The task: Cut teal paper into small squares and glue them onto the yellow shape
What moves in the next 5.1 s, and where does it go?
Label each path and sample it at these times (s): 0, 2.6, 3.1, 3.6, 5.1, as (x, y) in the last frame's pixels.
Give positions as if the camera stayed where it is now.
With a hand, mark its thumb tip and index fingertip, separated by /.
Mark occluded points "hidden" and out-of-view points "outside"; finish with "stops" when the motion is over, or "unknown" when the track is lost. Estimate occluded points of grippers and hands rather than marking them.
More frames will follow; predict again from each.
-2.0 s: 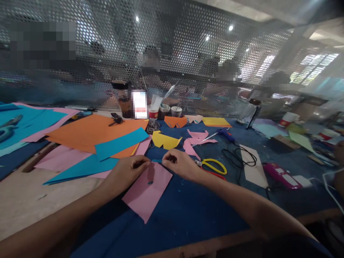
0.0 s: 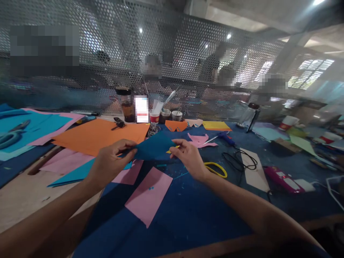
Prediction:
teal rectangular paper sheet: (154, 147) (149, 160) (149, 165) (149, 161) (160, 161)
left hand: (137, 149)/(137, 147) (143, 161)/(153, 163) (150, 170)/(149, 166) (151, 171)/(152, 166) (151, 185)/(149, 187)
right hand: (169, 148)/(170, 142) (171, 178)/(166, 177) (162, 189)/(160, 187) (162, 186)/(161, 185) (163, 185)/(166, 185)

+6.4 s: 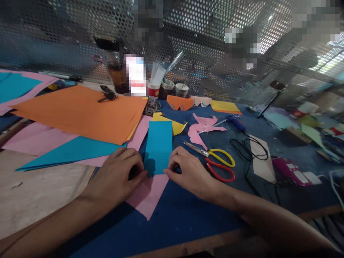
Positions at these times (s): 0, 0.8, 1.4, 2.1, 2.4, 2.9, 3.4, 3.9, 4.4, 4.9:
left hand: (148, 170)/(139, 174) (149, 169)/(149, 171) (148, 175)/(154, 179) (147, 174)/(153, 178) (151, 172)/(152, 175) (157, 171)/(152, 171) (146, 171)/(154, 167) (144, 169)/(153, 166) (144, 168)/(153, 167) (152, 170)/(153, 168)
right hand: (166, 169)/(173, 172) (167, 170)/(171, 170) (164, 171)/(166, 166) (172, 170)/(168, 165) (175, 170)/(169, 166) (170, 170)/(167, 165) (177, 171)/(169, 165) (178, 171)/(169, 166) (177, 171)/(169, 166) (169, 170)/(167, 165)

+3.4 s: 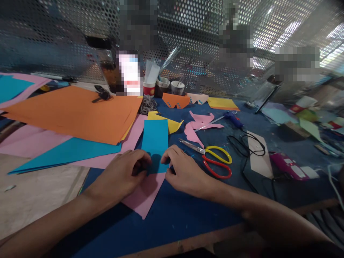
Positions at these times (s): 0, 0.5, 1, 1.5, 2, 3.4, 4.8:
teal rectangular paper sheet: (155, 144) (155, 144) (155, 145) (155, 143) (156, 145) (151, 144) (148, 173)
left hand: (142, 170)/(150, 166) (140, 168)/(149, 165) (139, 168)/(149, 166) (148, 169)/(149, 167) (142, 169)/(150, 166) (136, 142)/(138, 141) (138, 153)/(151, 138)
right hand: (173, 169)/(165, 164) (174, 169)/(164, 165) (173, 169)/(164, 164) (165, 169)/(163, 164) (174, 168)/(164, 163) (162, 167)/(162, 167) (170, 178)/(168, 175)

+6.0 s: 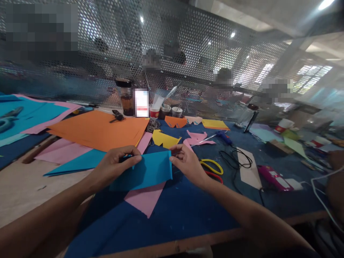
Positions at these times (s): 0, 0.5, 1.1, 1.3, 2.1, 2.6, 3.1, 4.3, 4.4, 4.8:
teal rectangular paper sheet: (145, 171) (145, 167) (146, 169) (146, 172) (146, 167) (146, 156) (152, 163) (167, 183) (168, 184) (175, 181)
left hand: (143, 157)/(137, 164) (143, 154)/(138, 162) (145, 156)/(141, 160) (146, 158)/(140, 162) (143, 157)/(141, 157) (135, 152)/(139, 151) (144, 155)/(144, 154) (153, 162)/(150, 168) (153, 163)/(149, 170) (151, 162)/(144, 170)
right hand: (170, 158)/(170, 150) (166, 161)/(167, 155) (167, 159)/(167, 155) (171, 155)/(170, 153) (171, 156)/(171, 152) (166, 163)/(168, 158) (173, 161)/(163, 150) (167, 164)/(167, 166) (167, 165)/(166, 166) (177, 166)/(178, 168)

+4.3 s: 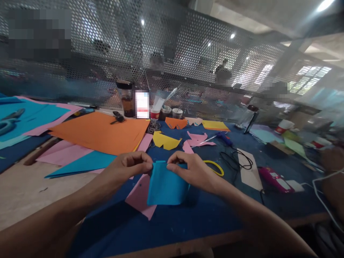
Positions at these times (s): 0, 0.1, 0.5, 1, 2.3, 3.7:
teal rectangular paper sheet: (168, 185) (169, 186) (175, 183) (176, 185) (161, 162) (136, 184)
scissors with red and yellow handles: (212, 167) (212, 167) (212, 167) (212, 167) (212, 167) (203, 169)
left hand: (154, 164)/(151, 170) (154, 164)/(150, 171) (151, 163)/(145, 171) (155, 168)/(150, 172) (142, 160)/(145, 160) (145, 156)/(145, 162)
right hand: (168, 166)/(168, 167) (167, 167)/(167, 167) (177, 168)/(178, 169) (178, 170)/(179, 173) (180, 161)/(178, 160) (202, 163)/(203, 162)

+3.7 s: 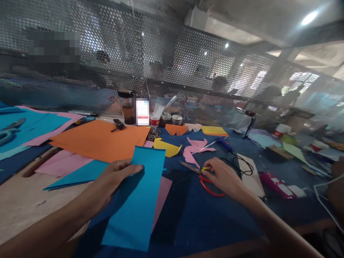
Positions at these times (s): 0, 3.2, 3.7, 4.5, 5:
teal rectangular paper sheet: (138, 195) (116, 196) (133, 174) (132, 156) (143, 162)
scissors with red and yellow handles: (204, 176) (175, 154) (188, 146) (179, 146) (178, 145)
left hand: (146, 165)/(146, 172) (138, 172)/(143, 162) (139, 152)/(144, 165) (155, 162)/(159, 168) (150, 149)/(150, 137)
right hand: (203, 170)/(204, 169) (163, 157)/(165, 163) (170, 150)/(174, 147) (162, 154)/(170, 150) (158, 158)/(166, 153)

